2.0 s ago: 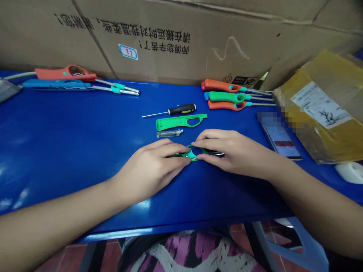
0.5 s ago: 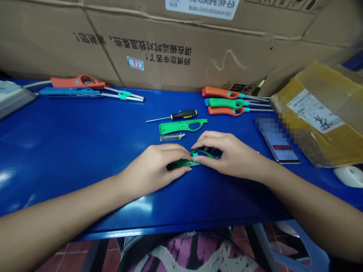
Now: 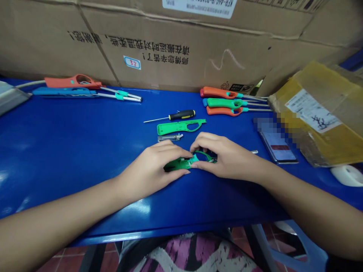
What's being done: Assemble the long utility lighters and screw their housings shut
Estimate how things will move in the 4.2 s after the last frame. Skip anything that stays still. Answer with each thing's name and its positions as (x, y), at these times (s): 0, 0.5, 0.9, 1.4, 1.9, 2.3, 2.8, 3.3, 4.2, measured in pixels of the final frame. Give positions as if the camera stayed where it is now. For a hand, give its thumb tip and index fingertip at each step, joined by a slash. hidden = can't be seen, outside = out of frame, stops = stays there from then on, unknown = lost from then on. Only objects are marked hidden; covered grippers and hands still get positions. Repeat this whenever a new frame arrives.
green utility lighter body with metal nozzle: (196, 159) (195, 156) (188, 158) stops
clear lighter fuel tank: (170, 138) (171, 138) (170, 138) (169, 139) (178, 145) (177, 152) (178, 148) (183, 152) (183, 153)
left hand: (189, 172)/(193, 160) (172, 139)/(165, 130) (172, 141)/(175, 136) (172, 142)/(173, 139) (177, 150)/(180, 144) (173, 154)/(179, 153) (180, 152)/(185, 150) (177, 157)/(196, 143) (182, 158)/(190, 148)
right hand: (193, 166)/(191, 157) (194, 162)/(191, 151) (195, 164)/(193, 164) (196, 161)/(194, 161) (195, 159)/(195, 161) stops

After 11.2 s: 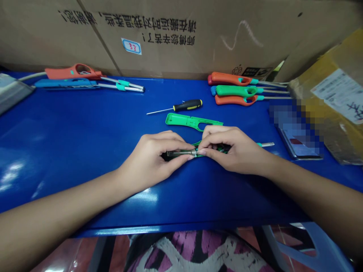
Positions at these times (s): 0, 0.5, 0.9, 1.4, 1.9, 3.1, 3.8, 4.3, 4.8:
left hand: (193, 157)/(198, 150) (192, 156)/(203, 151) (194, 158)/(202, 152) (194, 155)/(199, 148) (193, 157)/(196, 147) (188, 151)/(192, 148) (186, 156)/(190, 150) (187, 154)/(193, 151) (187, 152)/(192, 155)
right hand: (201, 151)/(198, 156) (201, 146)/(210, 160) (201, 150)/(202, 156) (202, 150)/(202, 155) (202, 157)/(194, 147) stops

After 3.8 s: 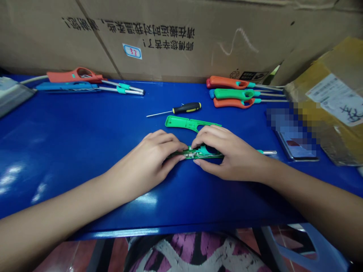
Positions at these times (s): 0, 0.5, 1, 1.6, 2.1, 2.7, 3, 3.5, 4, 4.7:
green utility lighter body with metal nozzle: (201, 153) (200, 152) (202, 151) (201, 152) (200, 152) (202, 151) (201, 151) (201, 151) (197, 147) (196, 147)
clear lighter fuel tank: (185, 153) (182, 152) (185, 151) (182, 150) (184, 152) (181, 149) (180, 152) (181, 151) (176, 147) (176, 147)
left hand: (185, 158)/(189, 152) (186, 156)/(192, 153) (186, 154)/(191, 157) (184, 145)/(186, 143) (185, 148)/(189, 146) (188, 151)/(188, 148) (184, 141)/(185, 141) (182, 148)/(183, 144) (174, 159)/(191, 147) (165, 156)/(179, 146)
right hand: (199, 159)/(194, 152) (199, 159)/(193, 151) (195, 155)/(195, 150) (194, 156)/(194, 151) (197, 147)/(197, 144) (192, 154)/(195, 146) (211, 134)/(210, 132) (220, 153)/(223, 150) (210, 148)/(211, 139) (210, 154)/(213, 150)

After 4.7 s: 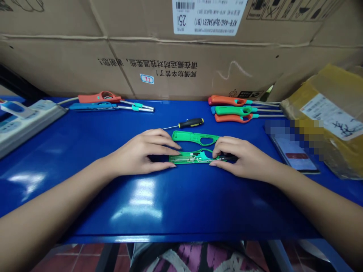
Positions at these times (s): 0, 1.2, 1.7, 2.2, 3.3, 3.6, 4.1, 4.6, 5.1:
green lighter housing cover: (195, 138) (194, 137) (195, 139) (198, 143) (193, 157) (194, 157) (193, 157) (194, 155) (194, 153)
left hand: (172, 166)/(184, 157) (178, 146)/(183, 137) (175, 144)/(182, 132) (172, 143)/(181, 139) (180, 166)/(188, 153) stops
right hand: (212, 164)/(215, 161) (221, 139)/(220, 137) (221, 139)/(224, 138) (221, 148)/(217, 143) (210, 162)/(211, 155) (212, 163)/(211, 155) (216, 162)/(215, 157) (219, 161)/(221, 158) (217, 158)/(213, 152)

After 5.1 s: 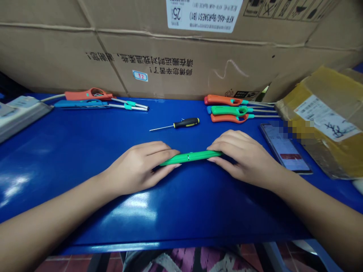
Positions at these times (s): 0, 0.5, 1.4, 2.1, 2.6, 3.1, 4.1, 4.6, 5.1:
green utility lighter body with metal nozzle: (193, 158) (194, 158) (197, 161) (198, 163) (195, 155) (198, 157) (199, 152) (196, 158) (198, 160)
green lighter housing cover: (189, 155) (189, 156) (193, 162) (194, 164) (190, 157) (193, 159) hidden hidden hidden
left hand: (176, 167)/(184, 157) (180, 169)/(187, 161) (185, 172)/(192, 156) (184, 173)/(191, 160) (177, 165)/(184, 156) (179, 170)/(185, 157) (180, 161)/(185, 142) (174, 163)/(180, 151) (180, 168)/(181, 154)
right hand: (212, 160)/(209, 154) (211, 160)/(206, 154) (210, 163)/(199, 154) (208, 168)/(202, 155) (218, 160)/(213, 154) (221, 159)/(226, 161) (220, 158)/(213, 148) (206, 166)/(205, 153) (187, 123)/(185, 122)

